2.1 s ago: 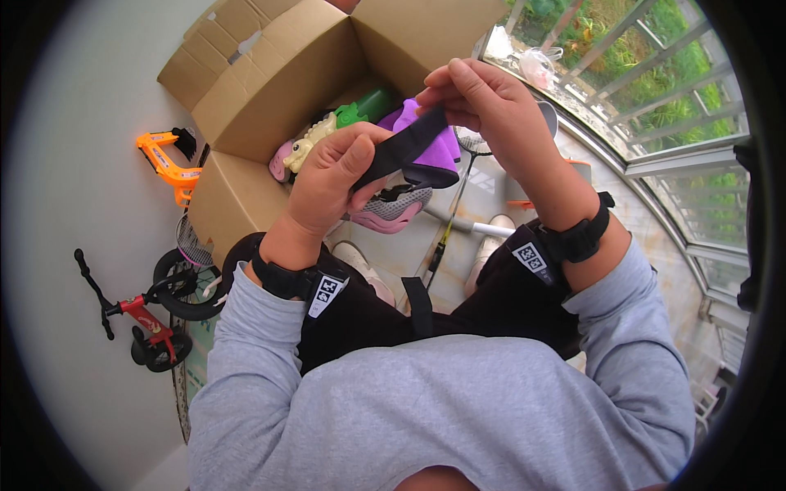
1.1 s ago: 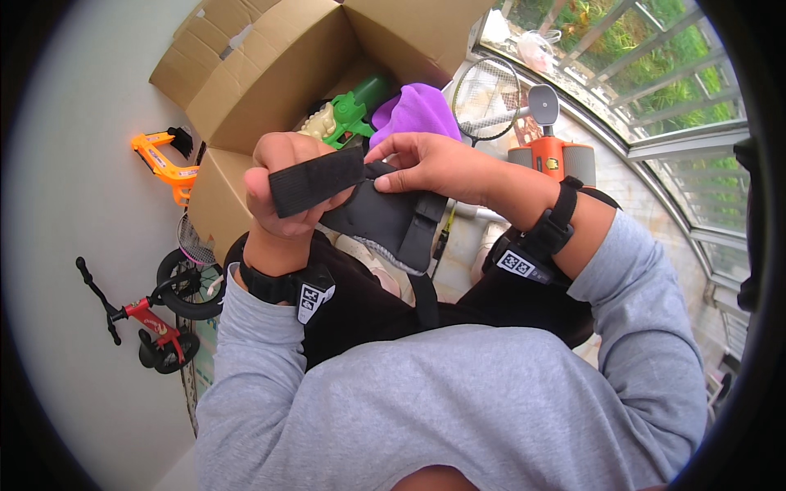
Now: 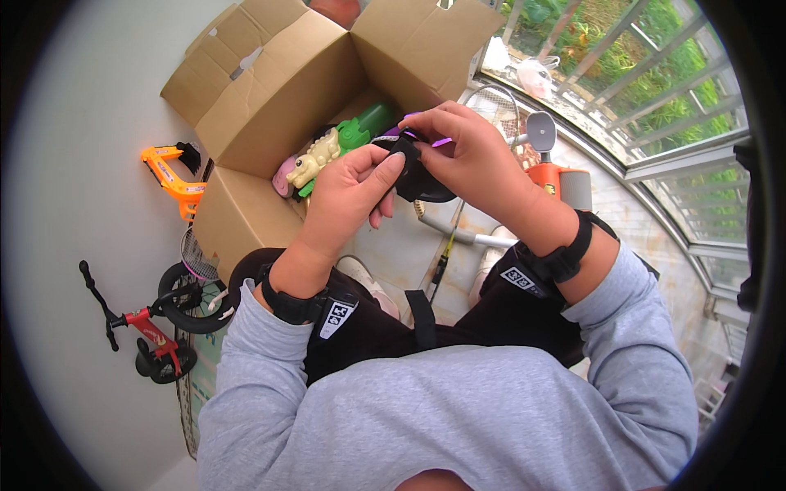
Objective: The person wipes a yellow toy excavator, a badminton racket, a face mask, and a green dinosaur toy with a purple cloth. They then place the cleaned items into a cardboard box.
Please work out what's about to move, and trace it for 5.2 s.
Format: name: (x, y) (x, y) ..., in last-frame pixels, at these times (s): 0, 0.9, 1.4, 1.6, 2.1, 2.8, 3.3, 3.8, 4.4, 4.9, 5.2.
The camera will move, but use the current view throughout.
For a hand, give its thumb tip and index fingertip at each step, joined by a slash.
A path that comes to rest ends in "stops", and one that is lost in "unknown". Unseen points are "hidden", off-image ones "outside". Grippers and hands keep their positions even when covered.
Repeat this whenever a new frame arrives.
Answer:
pink and black strapped knee pad: (418, 174) (405, 175) (417, 181) (420, 182) (419, 178) (420, 176) (391, 165) (420, 195) (323, 119) (360, 133) (345, 135)
purple and gray cloth: (415, 130) (415, 130) (415, 130) (415, 130) (415, 130) (415, 130) (415, 130) (415, 130) (415, 130) (403, 153) (406, 147)
left hand: (398, 159)/(402, 170) (385, 154)/(385, 174) (388, 154)/(397, 165) (395, 153)/(403, 157) (380, 141)/(414, 153) (385, 145)/(410, 150) (359, 140)/(385, 125) (399, 160)/(396, 114) (302, 116)/(289, 90) (343, 121)/(344, 98) (309, 153)/(309, 144)
right hand: (421, 147)/(409, 128) (410, 166)/(395, 143) (407, 150)/(400, 140) (411, 146)/(404, 144) (424, 128)/(423, 121) (426, 124)/(425, 115) (398, 209)/(388, 192) (407, 165)/(404, 140) (433, 136)/(430, 108) (427, 181)/(413, 136) (436, 165)/(424, 148)

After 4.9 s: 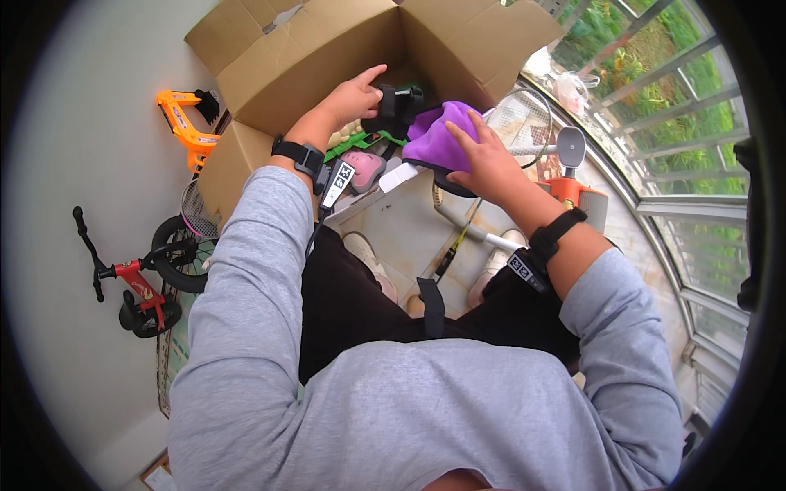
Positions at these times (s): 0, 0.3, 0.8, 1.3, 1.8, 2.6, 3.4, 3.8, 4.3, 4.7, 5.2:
pink and black strapped knee pad: (391, 110) (373, 110) (350, 109) hidden hidden hidden hidden hidden hidden hidden hidden
purple and gray cloth: (440, 140) (444, 135) (478, 116) (529, 110) (523, 62) (571, 113) (517, 158) (487, 146) (477, 183) (429, 235) (523, 128)
green and cream dinosaur water gun: (366, 129) (366, 129) (376, 109) (383, 91) hidden (617, 116) (527, 58) (498, 244) (373, 187) (439, 190) (437, 200)
left hand: (379, 95)/(382, 72) (332, 122)/(333, 112) (342, 167)/(326, 143) (343, 100)/(338, 113) (383, 120)/(376, 85) (446, 183)/(409, 119) (356, 96)/(307, 61) (350, 111)/(426, 98) (339, 95)/(388, 78) (375, 111)/(432, 108) (390, 125)/(423, 114)
right hand: (456, 173)/(451, 124) (468, 159)/(459, 139) (537, 119)/(532, 114) (577, 71)/(562, 66) (437, 191)/(414, 147) (613, 62)/(603, 68) (519, 140)/(519, 86) (483, 156)/(444, 120) (454, 226)/(482, 127) (414, 277)/(370, 282) (553, 79)/(573, 52)

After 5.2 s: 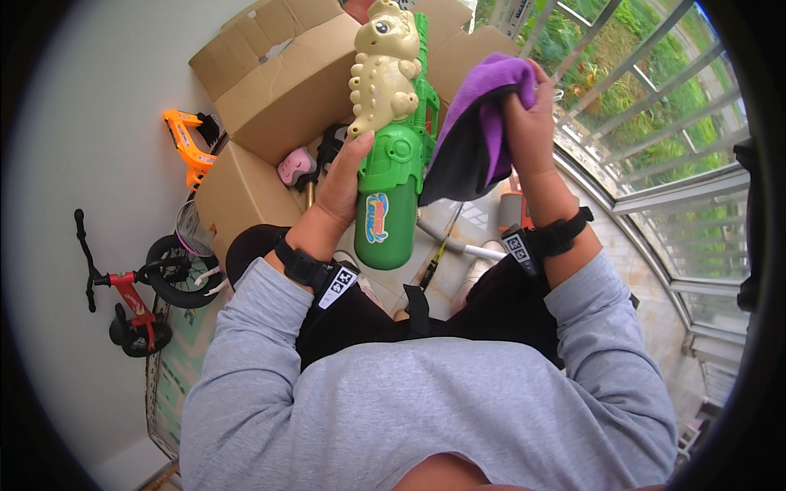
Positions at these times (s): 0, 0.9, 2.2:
purple and gray cloth: (479, 129) (413, 196) (440, 176)
green and cream dinosaur water gun: (392, 141) (387, 132) (421, 126)
left hand: (368, 133)/(396, 126) (375, 138)/(384, 115) (402, 164)/(386, 119)
right hand: (503, 86)/(521, 62) (411, 184)/(415, 124) (416, 154)/(424, 135)

